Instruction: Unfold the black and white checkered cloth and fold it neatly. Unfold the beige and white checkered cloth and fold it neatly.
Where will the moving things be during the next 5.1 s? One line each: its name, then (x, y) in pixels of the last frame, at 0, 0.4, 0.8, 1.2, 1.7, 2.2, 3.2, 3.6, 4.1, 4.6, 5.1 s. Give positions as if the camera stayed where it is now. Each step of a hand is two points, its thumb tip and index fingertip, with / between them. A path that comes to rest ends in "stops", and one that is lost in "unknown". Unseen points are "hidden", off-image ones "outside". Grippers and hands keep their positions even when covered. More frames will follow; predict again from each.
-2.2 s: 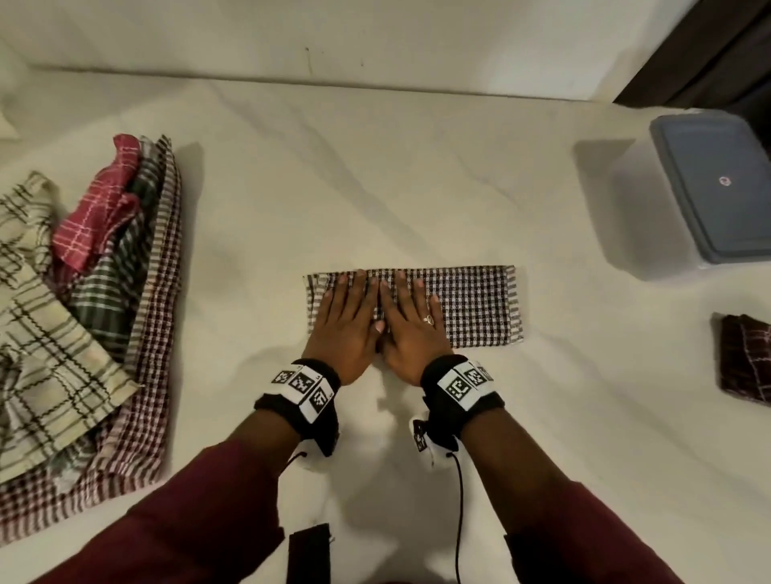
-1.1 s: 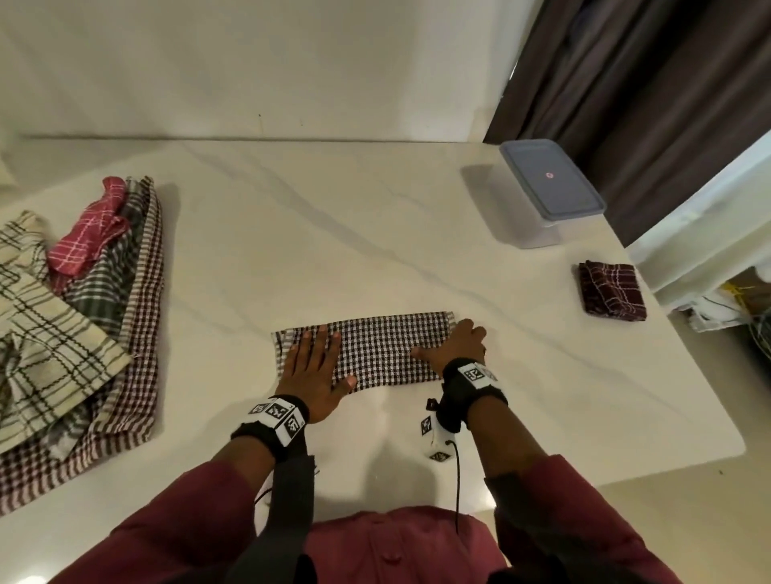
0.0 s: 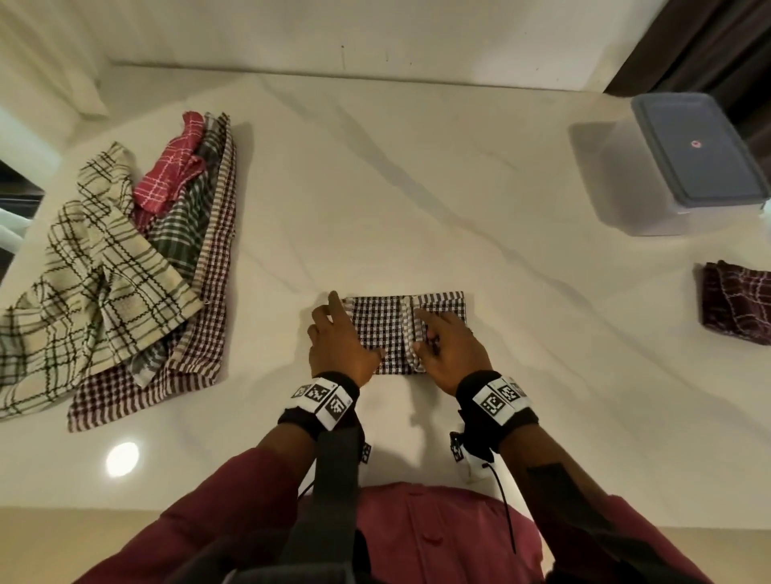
black and white checkered cloth: (398, 332) (412, 332) (417, 330) (466, 314) (459, 323) (459, 339) (753, 388) outside outside hidden hidden
left hand: (383, 350)/(332, 293) (389, 349)/(366, 339) (380, 337)/(344, 288) (456, 343)/(445, 266) (446, 338)/(446, 313) (456, 354)/(452, 331) (618, 392)/(621, 342) (619, 399)/(625, 326) (617, 392)/(619, 326) (347, 346)/(331, 320) (167, 398)/(155, 358)
right hand: (416, 339)/(417, 310) (413, 343)/(416, 307) (414, 342)/(425, 306) (463, 300)/(441, 314) (459, 313)/(449, 303) (469, 325)/(467, 303) (649, 415)/(673, 368) outside (699, 290)/(758, 262) (373, 309)/(360, 288) (155, 330)/(122, 311)

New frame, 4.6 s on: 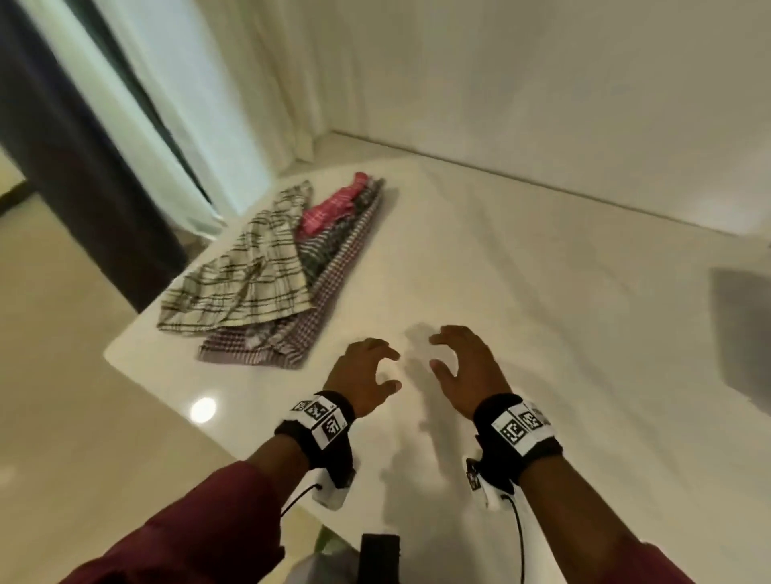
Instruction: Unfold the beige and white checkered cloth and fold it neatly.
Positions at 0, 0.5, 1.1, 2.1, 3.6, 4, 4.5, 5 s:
beige and white checkered cloth: (247, 275) (247, 275) (252, 275) (319, 175) (560, 206) (523, 326) (513, 349) (508, 356)
left hand: (400, 385)/(398, 359) (261, 363)/(267, 332) (260, 361)/(267, 332) (234, 82)/(243, 80) (410, 228)/(421, 219) (425, 386)/(424, 349) (402, 411)/(409, 361) (443, 308)/(443, 270)
right hand: (433, 363)/(430, 342) (276, 312)/(264, 291) (265, 312)/(269, 296) (290, 83)/(335, 52) (710, 351)/(661, 311) (524, 438)/(560, 405) (524, 479)/(577, 420) (477, 351)/(513, 273)

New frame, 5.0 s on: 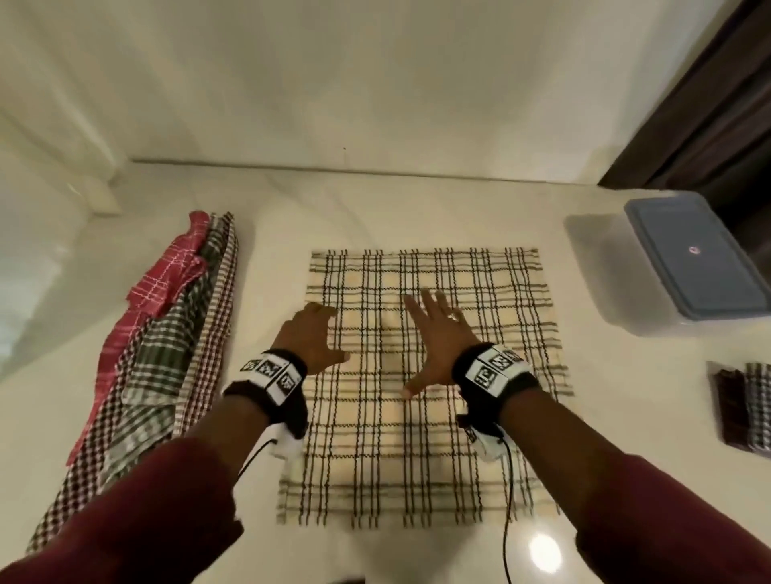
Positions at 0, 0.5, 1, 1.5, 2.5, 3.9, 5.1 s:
beige and white checkered cloth: (422, 373) (422, 373) (422, 373) (422, 373) (422, 373) (438, 458) (438, 397)
left hand: (350, 354)/(334, 308) (349, 353)/(354, 266) (356, 350)/(354, 252) (351, 466)/(348, 353) (370, 549)/(335, 440) (316, 529)/(326, 510) (382, 444)/(373, 348)
right hand: (403, 395)/(408, 292) (355, 355)/(342, 261) (477, 320)/(509, 253) (335, 479)/(336, 357) outside/(355, 467) (600, 573)/(570, 528) (384, 446)/(404, 351)

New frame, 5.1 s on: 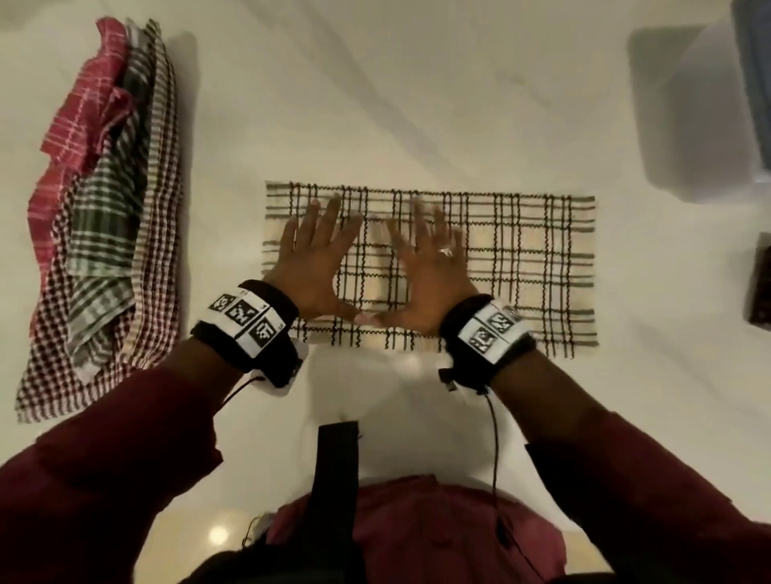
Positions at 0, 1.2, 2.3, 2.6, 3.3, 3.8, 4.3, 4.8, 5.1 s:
beige and white checkered cloth: (430, 267) (418, 271) (426, 220) (428, 225) (428, 225) (416, 315) (347, 315) (330, 307) (333, 300)
left hand: (365, 317)/(354, 211) (341, 358)/(337, 344) (361, 185)/(353, 160) (380, 262)/(372, 213) (394, 345)/(345, 272) (396, 365)/(335, 269) (294, 281)/(343, 261) (287, 336)/(284, 298) (277, 328)/(271, 291)
right hand: (366, 320)/(391, 213) (496, 344)/(490, 342) (471, 198)/(475, 166) (403, 250)/(410, 195) (403, 353)/(437, 286) (533, 320)/(597, 284) (377, 290)/(398, 252) (365, 349)/(321, 282) (358, 336)/(320, 285)

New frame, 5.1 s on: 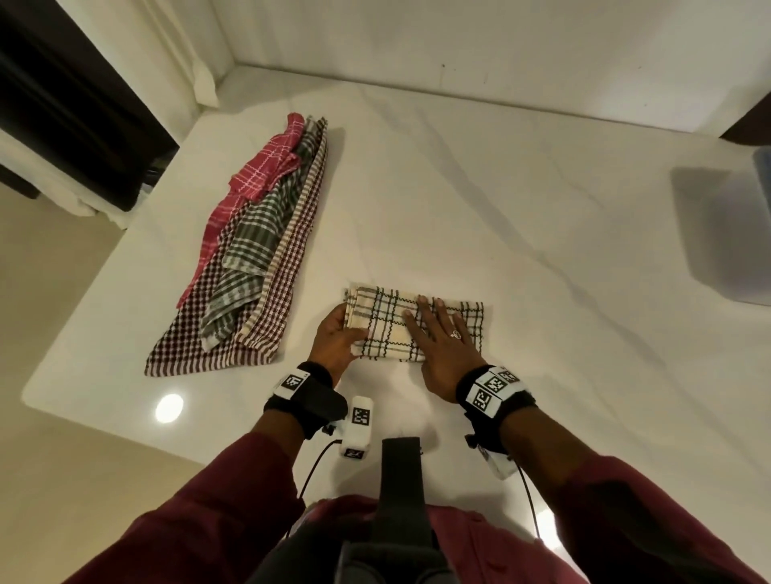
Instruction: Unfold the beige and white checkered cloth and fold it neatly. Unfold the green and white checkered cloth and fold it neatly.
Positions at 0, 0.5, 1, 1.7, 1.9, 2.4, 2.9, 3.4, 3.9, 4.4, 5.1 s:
beige and white checkered cloth: (412, 326) (482, 356) (500, 358) (484, 359) (488, 359) (505, 368) (486, 365) (486, 369) (581, 413) outside outside
left hand: (367, 337)/(367, 307) (438, 351)/(430, 323) (447, 349)/(455, 309) (461, 369)/(459, 327) (461, 370)/(460, 328) (473, 361)/(445, 376) (449, 368)/(445, 385) (476, 376)/(449, 384) (543, 424)/(535, 419) (753, 515)/outside (630, 447)/(630, 410)
right hand: (430, 359)/(408, 310) (479, 403)/(484, 337) (465, 359)/(469, 313) (480, 374)/(508, 333) (522, 380)/(569, 346) (555, 374)/(565, 340) (455, 386)/(467, 344) (490, 388)/(500, 382) (576, 418)/(596, 414) outside (707, 452)/(677, 434)

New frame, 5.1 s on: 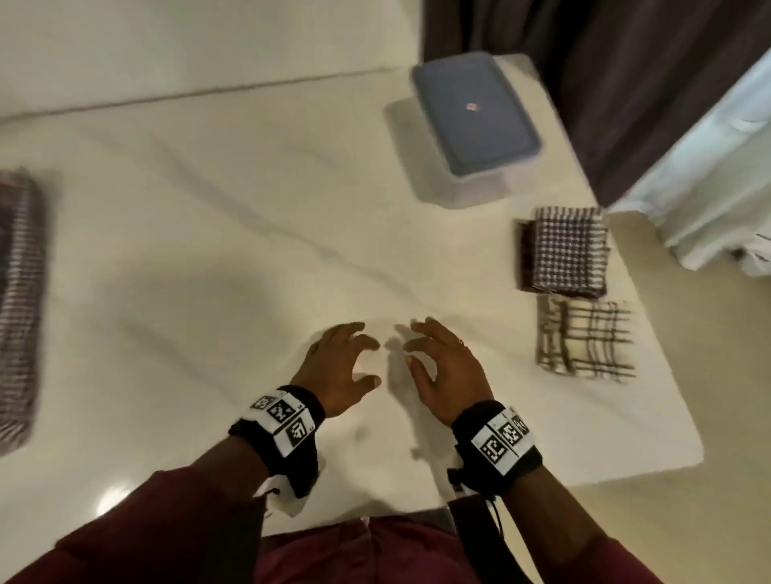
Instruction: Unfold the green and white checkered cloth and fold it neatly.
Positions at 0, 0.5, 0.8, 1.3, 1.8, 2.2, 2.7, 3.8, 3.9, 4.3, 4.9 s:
green and white checkered cloth: outside outside outside outside outside outside outside outside outside (188, 113) (252, 275)
left hand: (377, 378)/(377, 344) (45, 451)/(28, 417) outside outside outside outside unknown
right hand: (411, 359)/(402, 351) (120, 403)/(122, 389) outside outside outside outside outside outside outside (320, 161)/(296, 151) (223, 335)/(267, 339)

